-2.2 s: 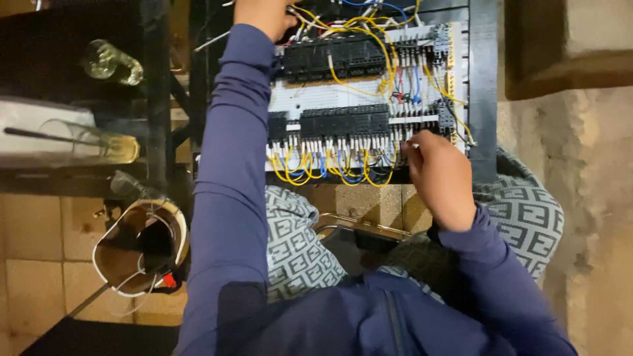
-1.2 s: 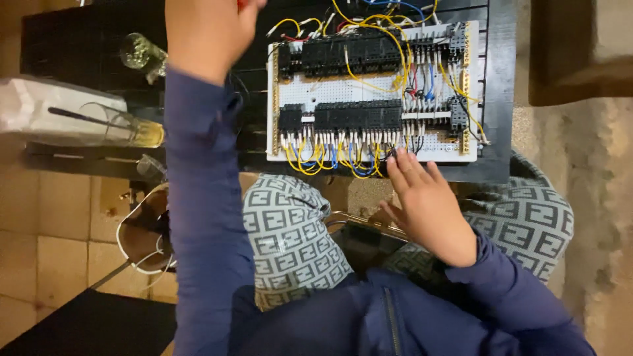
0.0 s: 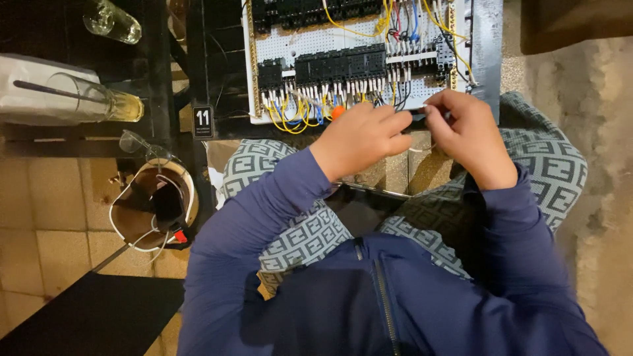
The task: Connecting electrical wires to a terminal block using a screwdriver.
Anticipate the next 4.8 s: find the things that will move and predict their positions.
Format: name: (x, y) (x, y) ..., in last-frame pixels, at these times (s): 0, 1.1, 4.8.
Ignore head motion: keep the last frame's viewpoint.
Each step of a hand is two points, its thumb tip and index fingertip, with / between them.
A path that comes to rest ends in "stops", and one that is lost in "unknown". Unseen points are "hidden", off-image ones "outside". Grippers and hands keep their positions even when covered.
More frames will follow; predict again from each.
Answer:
orange and blue screwdriver: (338, 114) (380, 52) hidden
short white wire: (416, 110) (445, 103) hidden
left hand: (403, 132)/(401, 141) (376, 64)/(412, 20) unknown
right hand: (428, 113)/(420, 112) (415, 101)/(434, 106) (430, 88)/(433, 99)

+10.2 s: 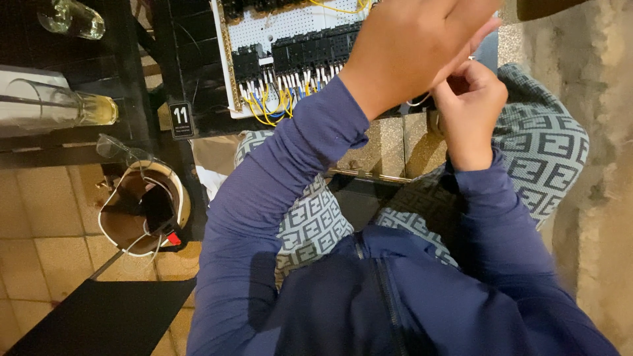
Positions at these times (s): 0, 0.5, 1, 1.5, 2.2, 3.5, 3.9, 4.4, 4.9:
orange and blue screwdriver: hidden hidden hidden (412, 65) hidden (404, 60) (409, 60) (392, 30) (393, 34)
short white wire: (419, 102) (423, 101) (430, 98) (437, 94) (463, 78) (417, 103) stops
right hand: (437, 71)/(441, 86) (435, 77)/(444, 73) (444, 82)/(447, 67) (459, 66)/(467, 45) (484, 58)/(488, 42) (425, 80)/(433, 78) (430, 78)/(433, 89) stops

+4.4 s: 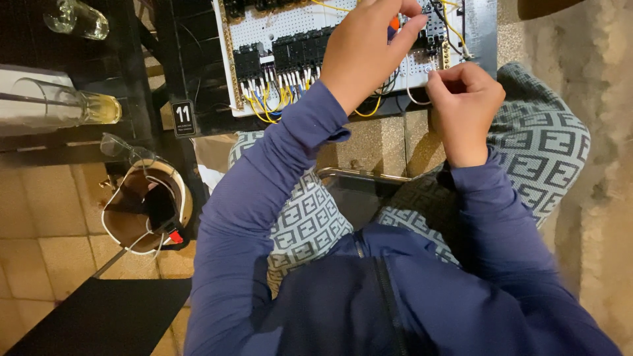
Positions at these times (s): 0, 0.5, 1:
left hand: (420, 24)/(414, 23) (413, 32)/(418, 15) (412, 38)/(424, 14)

